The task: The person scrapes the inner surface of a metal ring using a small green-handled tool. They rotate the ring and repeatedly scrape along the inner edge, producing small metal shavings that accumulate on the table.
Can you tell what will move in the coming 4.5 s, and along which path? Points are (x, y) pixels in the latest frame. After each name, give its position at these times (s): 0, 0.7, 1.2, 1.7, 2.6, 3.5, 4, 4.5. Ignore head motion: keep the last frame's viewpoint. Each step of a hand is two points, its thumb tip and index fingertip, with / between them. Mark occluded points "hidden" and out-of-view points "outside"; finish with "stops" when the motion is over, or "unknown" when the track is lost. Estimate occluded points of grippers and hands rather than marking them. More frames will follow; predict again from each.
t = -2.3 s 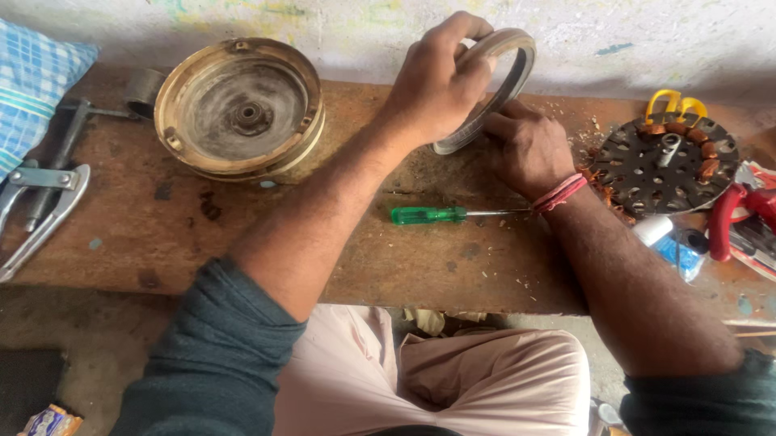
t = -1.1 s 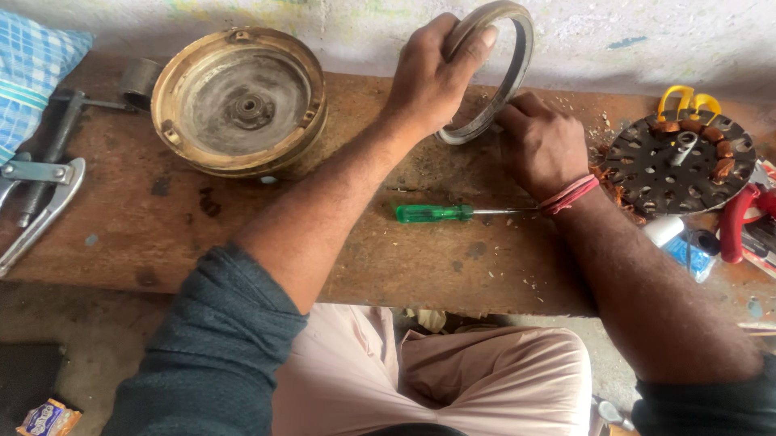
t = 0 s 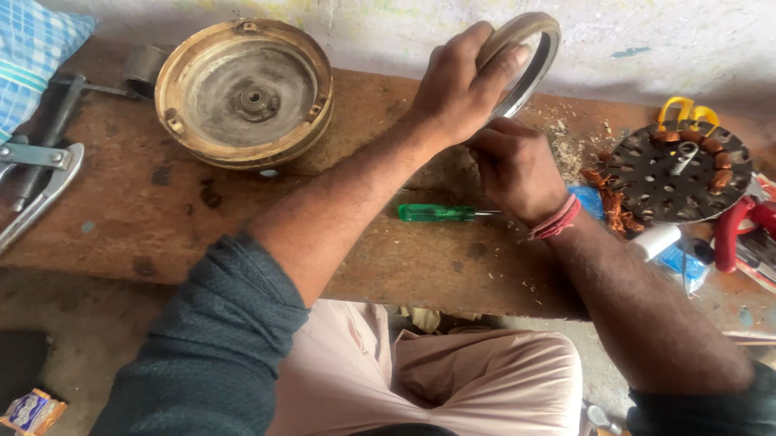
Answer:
left hand: (519, 51)/(500, 64) (527, 55)/(514, 56) (526, 55)/(512, 58) (530, 57)/(517, 61) (526, 56)/(508, 66) (530, 54)/(509, 69) stops
right hand: (476, 147)/(462, 137) (499, 138)/(493, 130) (497, 139)/(491, 129) (502, 134)/(504, 127) (478, 143)/(467, 137) (505, 142)/(501, 134) (513, 123)/(502, 128) (525, 127)/(512, 120)

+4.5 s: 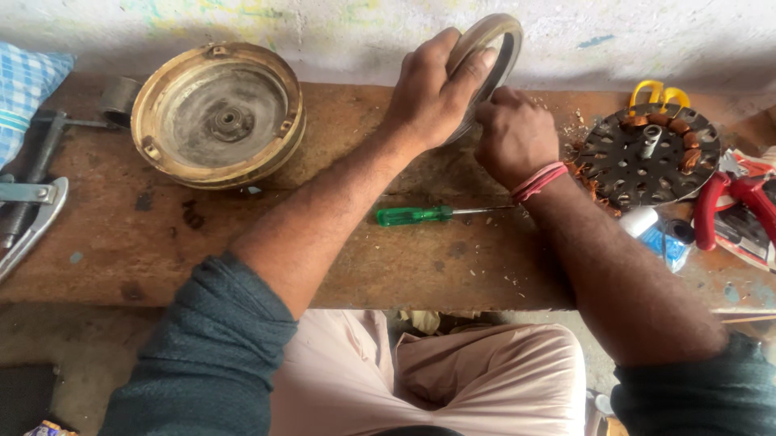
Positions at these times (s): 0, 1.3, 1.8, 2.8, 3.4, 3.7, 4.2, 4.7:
metal ring: (479, 80) (484, 76) (470, 85) (452, 70) (466, 78) (467, 78) (484, 75) (487, 78)
folded green sandpaper piece: hidden hidden (491, 123) (513, 109) hidden hidden hidden hidden
left hand: (488, 53)/(470, 72) (485, 58)/(472, 66) (464, 61)/(454, 59) (442, 40)/(422, 70) (457, 46)/(441, 75) (461, 44)/(446, 75) (481, 59)/(476, 76) (489, 64)/(482, 82)
right hand: (495, 122)/(482, 117) (457, 151)/(445, 142) (486, 123)/(483, 119) (509, 109)/(502, 103) (482, 120)/(478, 112) (482, 119)/(479, 114) (474, 129)/(479, 136) (476, 137)/(479, 144)

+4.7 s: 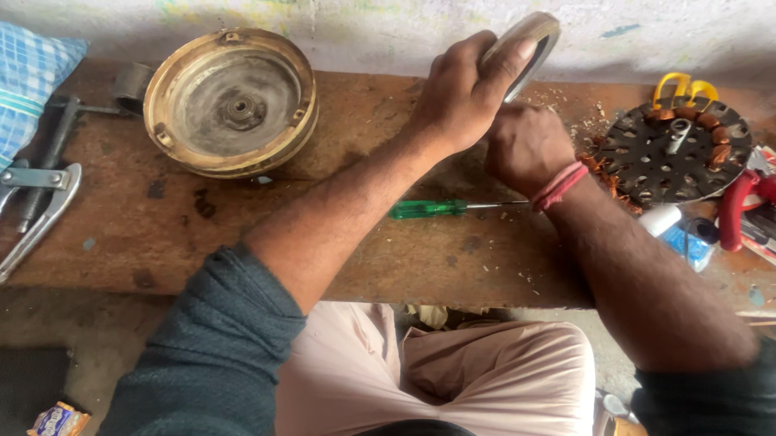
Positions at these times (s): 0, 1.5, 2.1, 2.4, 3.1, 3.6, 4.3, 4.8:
metal ring: (515, 70) (517, 66) (506, 70) (498, 70) (448, 85) (482, 75) (486, 77) (494, 74)
left hand: (520, 55)/(508, 75) (519, 53)/(511, 71) (511, 39)/(504, 67) (496, 35)/(488, 66) (465, 17)/(431, 50) (484, 45)/(460, 63) (495, 35)/(474, 57) (499, 47)/(479, 60)
right hand: (498, 132)/(501, 139) (508, 125)/(507, 125) (515, 113)/(504, 117) (467, 139)/(458, 133) (514, 129)/(504, 114) (509, 115)/(504, 108) (471, 144)/(457, 138) (467, 143)/(444, 140)

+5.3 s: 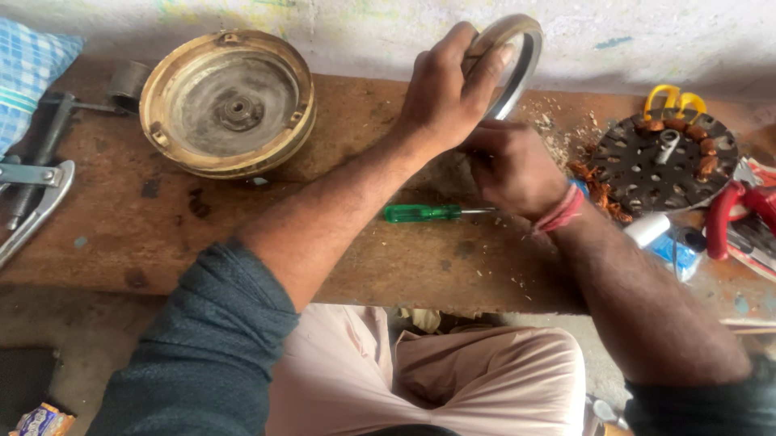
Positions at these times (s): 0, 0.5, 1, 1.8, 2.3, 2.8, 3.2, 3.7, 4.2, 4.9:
metal ring: (497, 79) (501, 75) (504, 79) (480, 95) (484, 111) (472, 119) (470, 116) (473, 117) (470, 117) (466, 112)
left hand: (503, 53)/(487, 61) (507, 52)/(492, 57) (508, 58)/(491, 67) (481, 31)/(471, 71) (499, 94)/(495, 47) (497, 89)/(495, 58) (494, 83)/(487, 59) (492, 82)/(488, 56) (491, 87)/(489, 56) (478, 68)/(480, 48)
right hand: (479, 154)/(449, 142) (479, 146)/(458, 145) (474, 154)/(458, 142) (509, 118)/(504, 119) (487, 123)/(496, 127) (492, 116)/(491, 120) (491, 129)/(490, 134) (490, 123)/(490, 130) (480, 118)/(480, 118) (486, 119)/(488, 121)

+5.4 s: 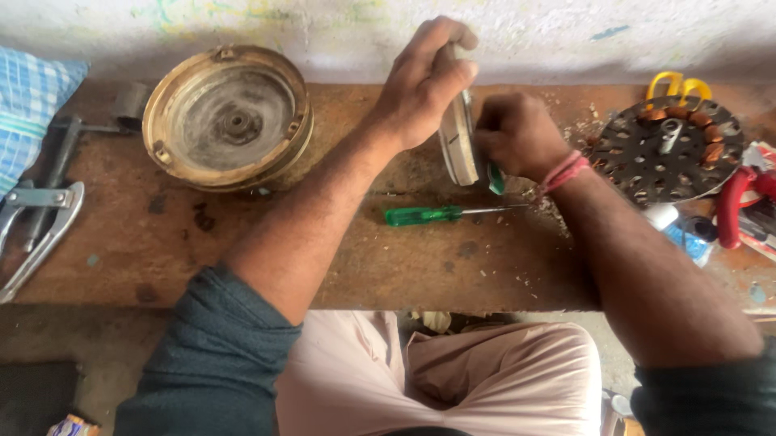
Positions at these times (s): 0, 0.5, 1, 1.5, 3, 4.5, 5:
metal ring: (456, 113) (467, 113) (469, 116) (476, 110) (464, 115) (479, 109) (487, 100)
folded green sandpaper piece: (495, 177) (502, 182) (505, 183) (498, 179) (498, 190) (559, 98) (558, 99)
left hand: (471, 72)/(472, 44) (492, 79)/(494, 47) (492, 89)/(498, 51) (495, 113)/(508, 59) (487, 91)/(488, 38) (476, 129)/(456, 40) (487, 90)/(457, 69)
right hand: (482, 130)/(484, 137) (487, 148)/(492, 152) (483, 153)/(484, 158) (476, 143)/(477, 142) (478, 153)/(483, 156) (582, 54)/(579, 62) (563, 79)/(566, 69)

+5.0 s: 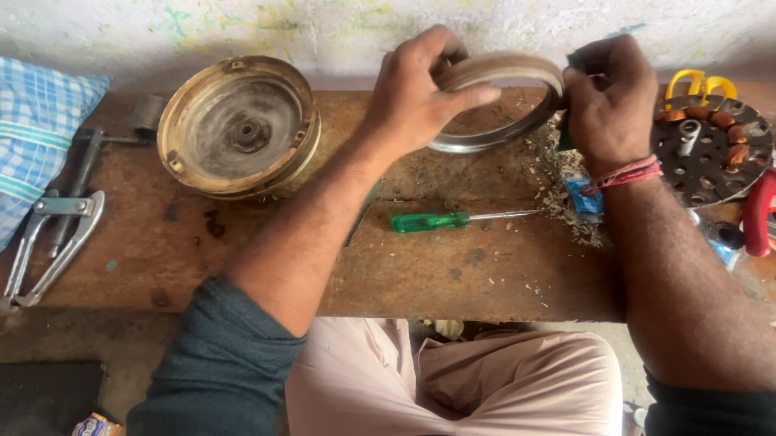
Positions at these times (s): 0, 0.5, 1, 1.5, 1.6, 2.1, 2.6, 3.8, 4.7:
metal ring: (495, 102) (477, 100) (467, 86) (461, 81) (459, 81) (460, 83) (461, 83) (472, 86) (477, 87)
folded green sandpaper piece: (572, 97) (540, 102) (506, 121) (490, 126) (489, 124) hidden hidden hidden hidden
left hand: (494, 92)/(463, 71) (479, 82)/(466, 28) (458, 35)/(448, 48) (456, 31)/(449, 33) (455, 26)/(448, 27) (456, 31)/(449, 40) (457, 34)/(450, 45) (471, 49)/(461, 27) (484, 47)/(465, 19)
right hand: (577, 76)/(580, 66) (534, 118)/(529, 96) (509, 124)/(496, 114) (492, 140)/(487, 124) (495, 148)/(484, 127) (465, 164)/(450, 152) (463, 166)/(445, 149) (491, 146)/(480, 127) (473, 161)/(469, 146)

